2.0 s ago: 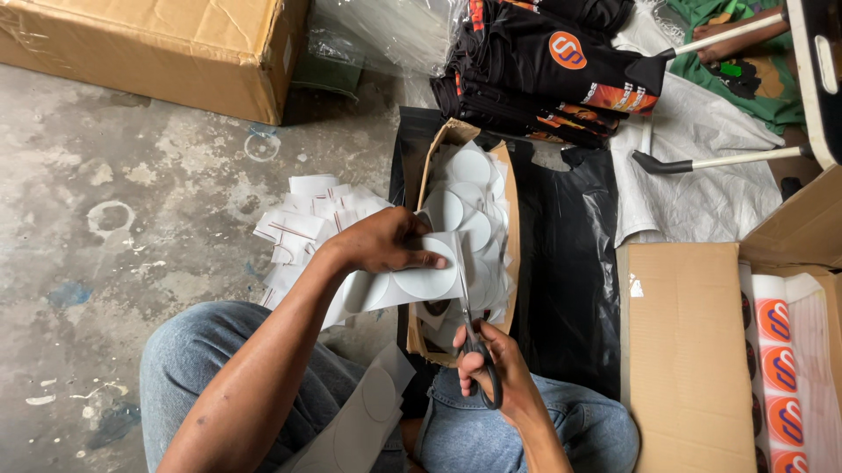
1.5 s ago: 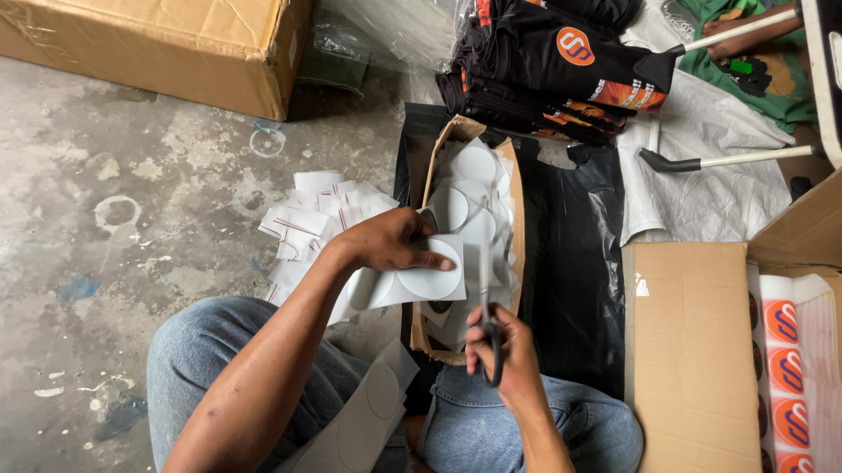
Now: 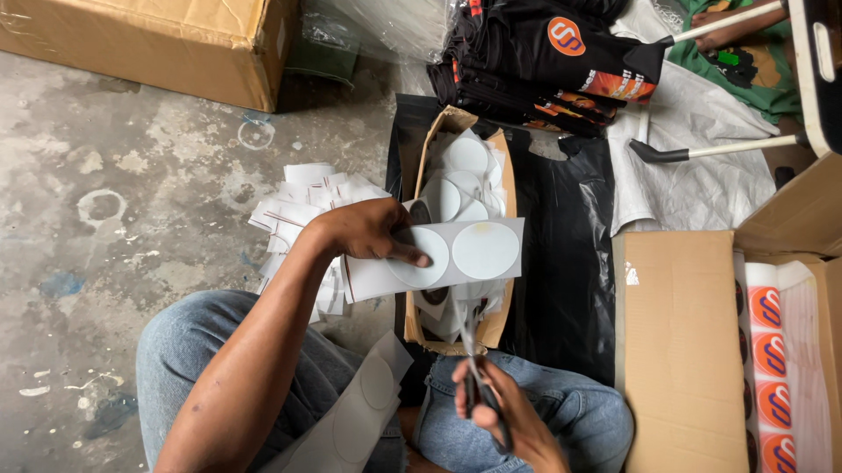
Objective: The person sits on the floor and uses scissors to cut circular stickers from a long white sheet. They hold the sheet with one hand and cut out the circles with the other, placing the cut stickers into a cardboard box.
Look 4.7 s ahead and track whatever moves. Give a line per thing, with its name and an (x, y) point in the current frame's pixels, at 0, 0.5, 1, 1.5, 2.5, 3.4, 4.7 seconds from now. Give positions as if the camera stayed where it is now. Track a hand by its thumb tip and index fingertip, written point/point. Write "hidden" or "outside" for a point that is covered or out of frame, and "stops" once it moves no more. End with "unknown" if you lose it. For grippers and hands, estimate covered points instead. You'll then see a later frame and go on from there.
black-handled scissors: (475, 374) (425, 366) (431, 361) (416, 370) (635, 318) (594, 321) (430, 429)
short white sticker strip: (421, 260) (419, 265) (416, 265) (400, 267) (480, 252) (484, 243) (453, 226)
left hand: (428, 268)/(399, 259) (423, 274)/(408, 262) (422, 271)/(410, 262) (420, 276)/(415, 271) (455, 244)/(443, 241) (453, 232)/(442, 240) (457, 227)/(434, 243)
right hand: (470, 382)/(454, 385) (460, 364)/(436, 340) (443, 353)/(439, 343) (453, 357)/(441, 341) (520, 277)/(551, 274) (534, 271)/(557, 263) (447, 329)/(449, 321)

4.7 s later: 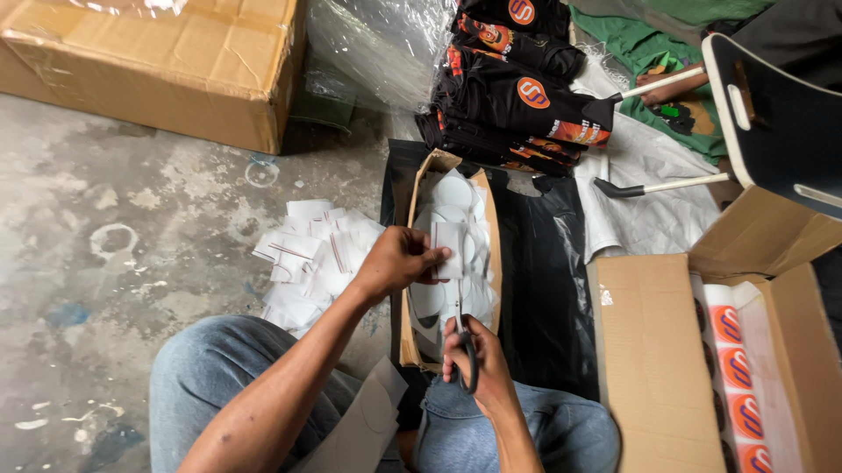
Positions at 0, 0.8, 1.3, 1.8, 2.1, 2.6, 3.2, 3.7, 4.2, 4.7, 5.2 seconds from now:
black-handled scissors: (463, 335) (506, 330) (506, 357) (509, 361) (508, 362) (537, 350) (533, 344) stops
long white sticker strip: (362, 423) (362, 423) (362, 423) (362, 423) (362, 423) (350, 446) (343, 458) outside (355, 461) (397, 458) (399, 451)
cut black round sticker: (414, 245) (414, 245) (413, 254) (499, 248) (463, 197) (435, 256) stops
left hand: (451, 251)/(431, 265) (372, 223)/(306, 194) (433, 306)/(436, 281) (457, 221)/(459, 226) (460, 247)/(459, 222) (371, 417)/(349, 387) (371, 377)/(364, 360) (367, 379)/(369, 368) (398, 382)/(391, 357) (389, 421)/(388, 427) (398, 466)/(387, 458)
right hand: (443, 344)/(445, 337) (485, 346)/(489, 333) (489, 375)/(496, 367) (492, 371)/(499, 364) (488, 372)/(498, 366) (513, 354)/(544, 347) (512, 346)/(518, 345) (411, 440)/(439, 403) (434, 377)/(443, 374) (491, 371)/(490, 346) (504, 358)/(501, 336)

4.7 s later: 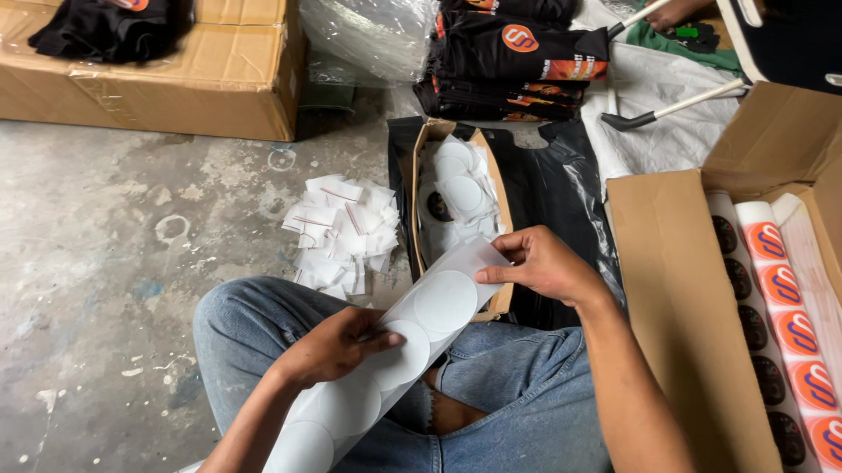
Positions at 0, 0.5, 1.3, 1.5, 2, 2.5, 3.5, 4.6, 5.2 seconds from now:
long white sticker strip: (392, 355) (394, 349) (364, 317) (365, 314) (362, 312) (360, 317) (378, 309) (379, 301) (376, 282)
left hand: (394, 338)/(396, 346) (398, 366)/(392, 366) (165, 432)/(178, 422) (153, 433)/(172, 427) (135, 423)/(153, 439) (136, 430)/(150, 447) (366, 273)/(336, 234) (434, 234)/(427, 246) (429, 215)/(423, 230)
right hand: (473, 280)/(474, 262) (492, 273)/(490, 257) (535, 225)/(530, 211) (538, 222)/(533, 212) (538, 225)/(533, 215) (537, 227)/(530, 217) (531, 225)/(526, 216) (505, 224)/(505, 215) (533, 348)/(562, 310)

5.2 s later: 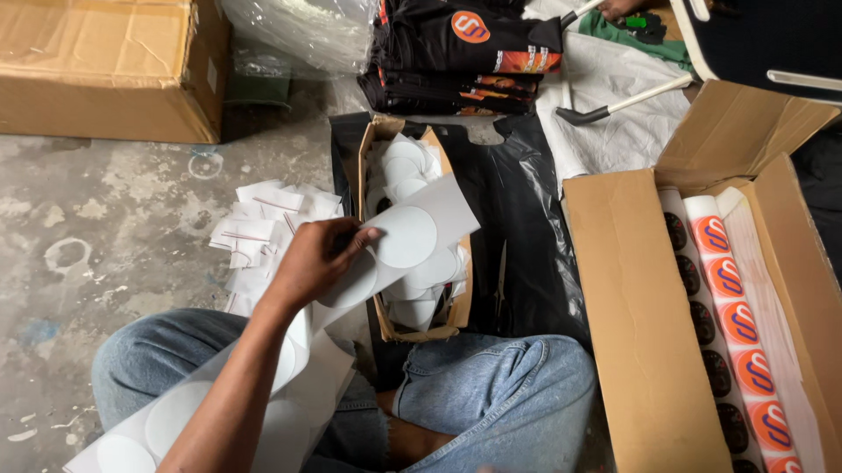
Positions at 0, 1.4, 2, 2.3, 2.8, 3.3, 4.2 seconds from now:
black-handled scissors: (501, 286) (391, 286) (395, 279) (373, 263) (386, 203) (527, 244) (429, 315)
long white sticker strip: (316, 315) (241, 335) (242, 331) (238, 335) (258, 333) (289, 332) (285, 342)
left hand: (376, 233)/(371, 247) (277, 243)/(262, 275) (275, 241)/(258, 273) (268, 250)/(274, 262) (292, 254)/(294, 262) (362, 249)/(329, 267) (366, 251)/(320, 269)
right hand: outside/(524, 418) (400, 311)/(384, 299) (385, 313)/(393, 304) (358, 281)/(366, 282) (361, 248)/(370, 216) (519, 291)/(500, 252) (445, 356)/(419, 331)

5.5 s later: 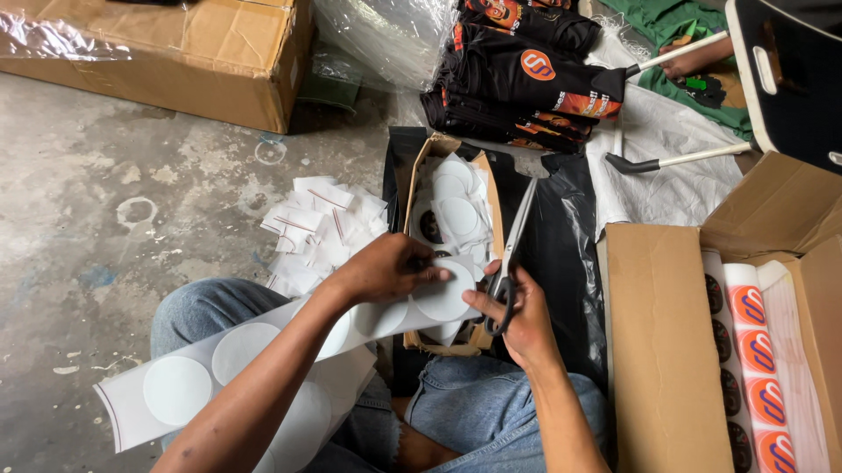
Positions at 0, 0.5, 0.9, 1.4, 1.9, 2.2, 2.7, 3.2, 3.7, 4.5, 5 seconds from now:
black-handled scissors: (507, 267) (564, 260) (507, 389) (471, 359) (472, 359) (472, 362) (477, 339) (535, 272) (564, 264) (468, 347) (468, 348)
long white sticker strip: (335, 335) (335, 334) (332, 327) (338, 334) (339, 334) (339, 333) (340, 330) (330, 339) (365, 324) (366, 310) (364, 309)
left hand: (451, 280)/(434, 287) (419, 278)/(411, 281) (421, 266)/(390, 274) (435, 278)/(417, 279) (434, 277)/(415, 280) (431, 277)/(416, 280) (447, 277)/(427, 282) (429, 308)/(411, 306) (414, 300)/(397, 305) (422, 277)/(384, 278) (421, 276)/(378, 275)
right hand: (468, 296)/(488, 274) (527, 279)/(547, 262) (516, 428)/(483, 398) (485, 394)/(449, 373) (475, 384)/(454, 374) (456, 389)/(456, 378) (457, 353)/(459, 353) (482, 296)/(510, 277) (510, 288)/(539, 270) (456, 381)/(447, 357) (453, 365)/(450, 360)

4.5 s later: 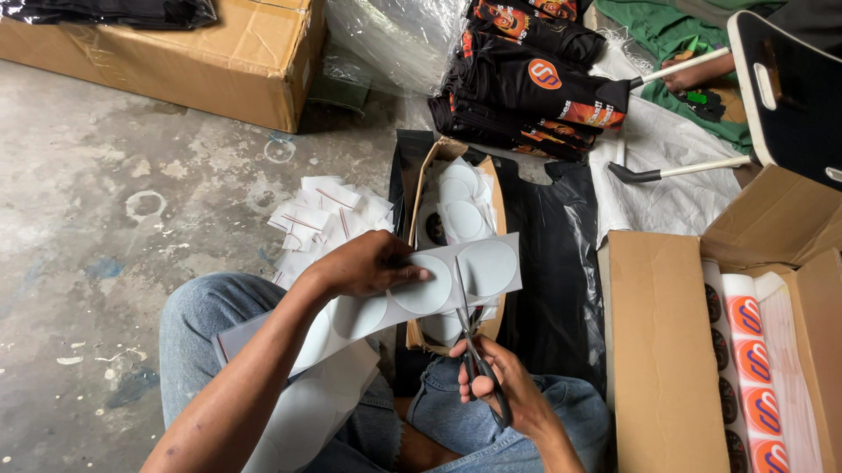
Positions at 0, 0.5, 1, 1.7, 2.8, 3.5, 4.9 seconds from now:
black-handled scissors: (474, 348) (473, 350) (476, 343) (523, 289) (479, 356) (480, 354) (553, 288)
long white sticker strip: (375, 309) (373, 309) (365, 322) (383, 334) (413, 296) (413, 297) (430, 315)
left hand: (430, 278)/(392, 279) (430, 277)/(387, 275) (443, 290)/(406, 290) (458, 317)/(441, 305) (443, 274)/(409, 279) (445, 276)/(407, 280) (434, 315)/(414, 309)
right hand: (462, 382)/(452, 358) (458, 367)/(455, 362) (462, 359)/(458, 351) (485, 310)/(501, 292) (487, 384)/(458, 367) (484, 375)/(459, 364) (506, 308)/(533, 290)

